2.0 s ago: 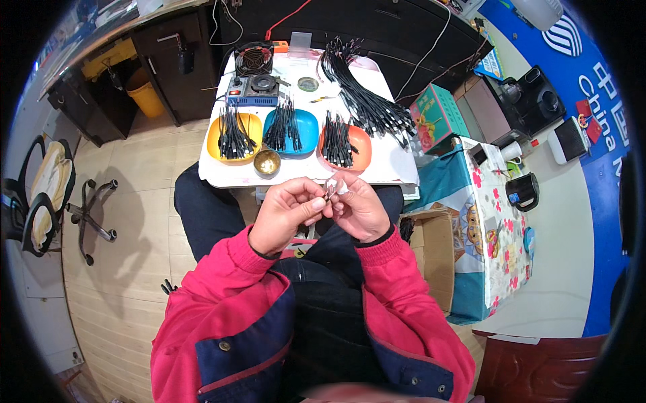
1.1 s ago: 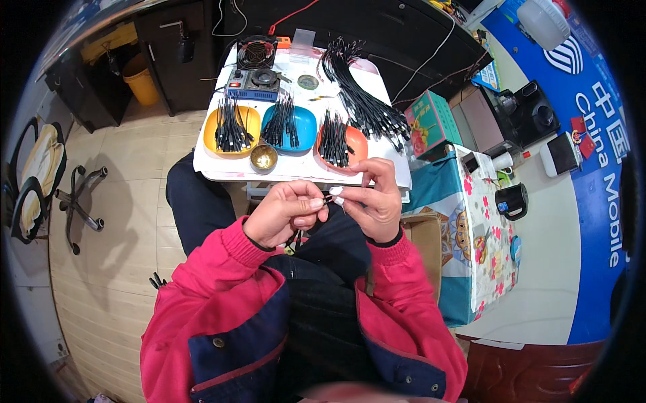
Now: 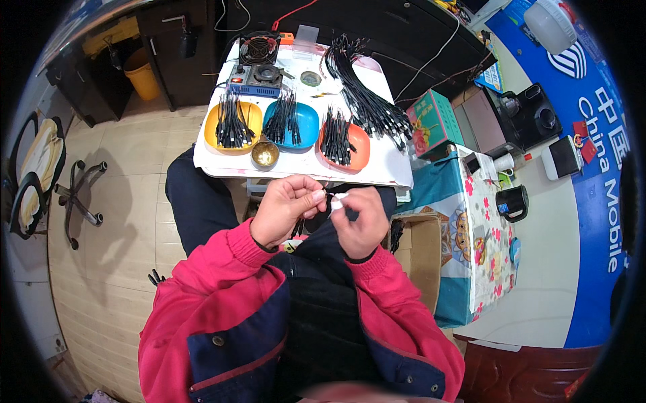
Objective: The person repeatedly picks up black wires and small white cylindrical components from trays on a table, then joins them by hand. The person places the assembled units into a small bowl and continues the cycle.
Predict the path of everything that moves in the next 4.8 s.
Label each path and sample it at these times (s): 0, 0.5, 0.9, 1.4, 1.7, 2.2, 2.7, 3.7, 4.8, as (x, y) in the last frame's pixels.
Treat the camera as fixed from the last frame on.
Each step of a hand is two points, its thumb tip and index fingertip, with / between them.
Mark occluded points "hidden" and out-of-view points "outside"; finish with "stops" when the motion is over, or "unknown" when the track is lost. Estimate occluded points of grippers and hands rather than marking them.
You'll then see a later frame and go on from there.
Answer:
bunch of short black cables: (327, 195) (330, 204) (330, 199) (328, 206) (329, 205) (328, 208) (329, 206) (332, 207) (310, 181)
left hand: (321, 192)/(323, 192) (323, 200)/(326, 203) (324, 202)/(327, 198) (322, 209)/(326, 207) (323, 209)/(325, 205) (323, 210)/(326, 208) (325, 211)/(325, 207) (325, 212)/(329, 208) (307, 185)/(314, 186)
right hand: (338, 201)/(346, 197) (339, 202)/(340, 195) (337, 201)/(338, 194) (335, 204)/(333, 197) (338, 202)/(334, 196) (336, 203)/(332, 198) (339, 203)/(335, 197) (340, 202)/(335, 194) (352, 137)/(355, 140)

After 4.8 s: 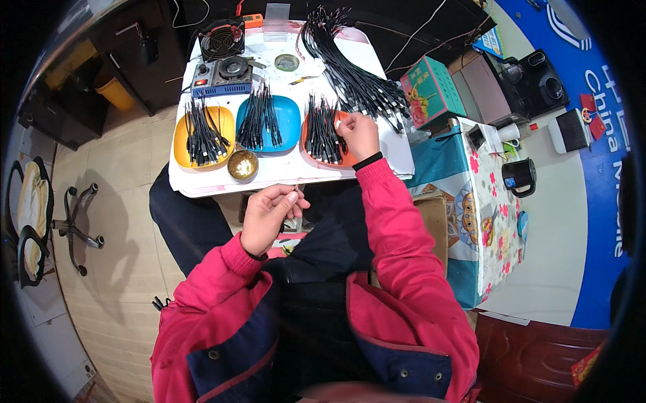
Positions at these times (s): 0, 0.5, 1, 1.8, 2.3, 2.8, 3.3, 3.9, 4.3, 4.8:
bunch of short black cables: (297, 189) (293, 224) (313, 204) (314, 208) (304, 190) (305, 192) (304, 193) (276, 99) (299, 207) (307, 203)
short black cable: (338, 131) (305, 195) hidden hidden hidden hidden hidden hidden hidden hidden
long black USB cable: hidden hidden hidden hidden (367, 97) (359, 91) (357, 87) (284, 186) (286, 258) (288, 257)
left hand: (294, 195)/(301, 194) (298, 185)/(309, 179) (311, 209)/(320, 200) (310, 214)/(316, 217) (301, 197)/(306, 201) (304, 200)/(311, 204) (300, 198)/(309, 204) (283, 117)/(295, 120) (295, 219)/(308, 222) (301, 208)/(315, 204)
right hand: (342, 124)/(345, 126) (310, 206)/(307, 204) (326, 205)/(326, 196) (321, 200)/(311, 195) (369, 100)/(373, 96) (363, 90)/(364, 90) (364, 86)/(365, 87) (304, 241)/(306, 234) (329, 194)/(323, 177) (323, 202)/(320, 191)

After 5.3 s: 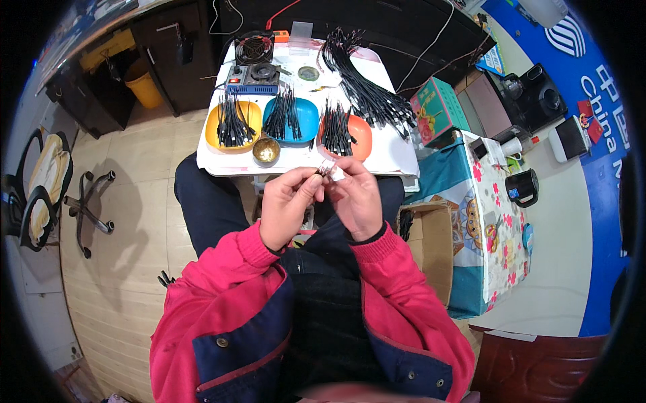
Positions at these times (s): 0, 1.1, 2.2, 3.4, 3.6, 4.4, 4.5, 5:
bunch of short black cables: (323, 174) (331, 198) (330, 200) (335, 214) (333, 209) (338, 213) (338, 211) (331, 222)
left hand: (317, 178)/(326, 179) (325, 199)/(335, 204) (325, 201)/(328, 206) (322, 222)/(331, 208) (326, 218)/(329, 206) (329, 222)/(332, 212) (328, 220)/(332, 209) (326, 223)/(332, 223)
right hand: (336, 174)/(332, 166) (339, 191)/(326, 177) (331, 188)/(331, 198) (347, 212)/(339, 214) (351, 214)/(352, 205) (348, 215)/(351, 211) (345, 214)/(347, 212) (343, 226)/(341, 215)

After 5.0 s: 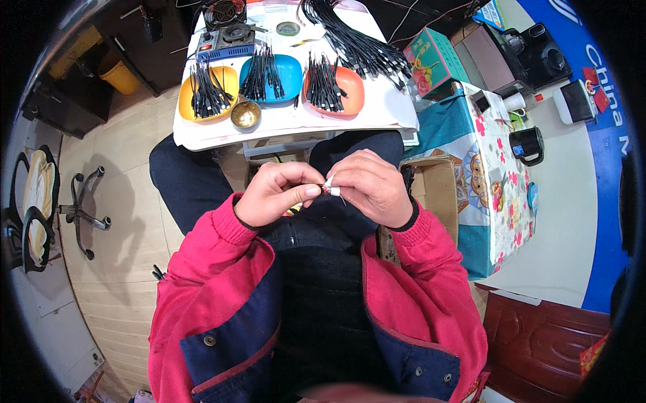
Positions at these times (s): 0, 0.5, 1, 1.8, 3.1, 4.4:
bunch of short black cables: (323, 188) (318, 186) (320, 197) (325, 196) (303, 163) (249, 117)
left hand: (316, 190)/(324, 189) (309, 186)/(318, 184) (313, 198)/(319, 193) (316, 195)/(320, 189) (297, 166)/(302, 160) (245, 125)/(249, 118)
right hand: (336, 192)/(333, 181) (348, 177)/(347, 157) (332, 197)/(329, 190) (335, 197)/(332, 194) (312, 163)/(309, 153) (294, 167)/(289, 172)

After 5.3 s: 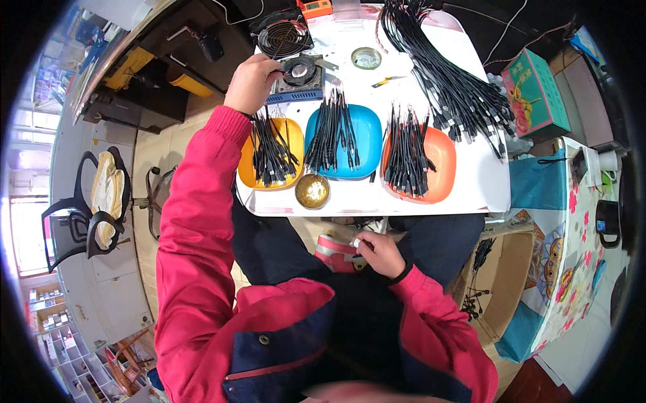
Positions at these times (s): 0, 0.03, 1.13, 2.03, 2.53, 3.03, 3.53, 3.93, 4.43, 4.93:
bunch of short black cables: (283, 72) (284, 71) (288, 67) (446, 317) (509, 265) hidden hidden hidden hidden hidden
short black cable: hidden hidden hidden hidden hidden hidden hidden hidden (284, 126) (251, 135)
short black cable: hidden hidden hidden hidden hidden hidden hidden hidden (365, 124) (362, 156)
left hand: (277, 76)/(279, 69) (279, 75)/(281, 69) (282, 69)/(284, 63) (360, 268)/(372, 236) (354, 238)/(361, 231) (362, 242)/(368, 239) (272, 169)/(274, 165) (295, 124)/(286, 123) (284, 122)/(282, 121) (250, 125)/(255, 122)
right hand: (358, 245)/(357, 242) (358, 245)/(357, 241) (361, 242)/(360, 239) (483, 318)/(473, 296) (504, 276)/(503, 276) (473, 242)/(479, 247) (509, 249)/(509, 244) (395, 188)/(396, 178) (366, 116)/(371, 118) (364, 152)/(369, 147)

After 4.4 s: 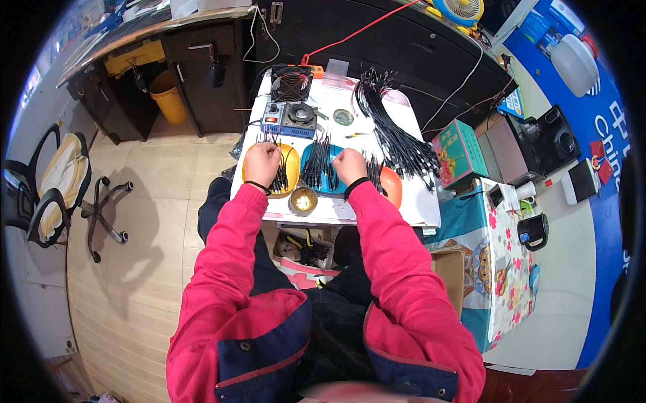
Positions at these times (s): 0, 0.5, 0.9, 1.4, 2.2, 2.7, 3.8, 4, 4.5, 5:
short black cable: (277, 153) (269, 145) (327, 201) (338, 242) (358, 239) (360, 243) (345, 219) (334, 208) (340, 247) (353, 228)
short black cable: (334, 164) (348, 174) (344, 213) (346, 231) hidden hidden hidden hidden hidden hidden
short black cable: hidden hidden hidden hidden hidden hidden (381, 172) (394, 176) (347, 225) hidden
left hand: (279, 149)/(275, 149) (272, 137)/(276, 137) (327, 199)/(339, 202) (340, 220)/(351, 215) (352, 238)/(360, 248) (353, 243)/(360, 254) (342, 222)/(347, 223) (333, 211)/(340, 209) (343, 224)/(351, 217) (350, 232)/(355, 227)
right hand: (336, 158)/(339, 161) (350, 171)/(352, 169) (344, 224)/(346, 218) (345, 241)/(349, 235) (371, 240)/(373, 235) (370, 241)/(367, 234) (386, 170)/(386, 172) (395, 172)/(397, 171) (349, 235)/(349, 233) (365, 231)/(367, 223)

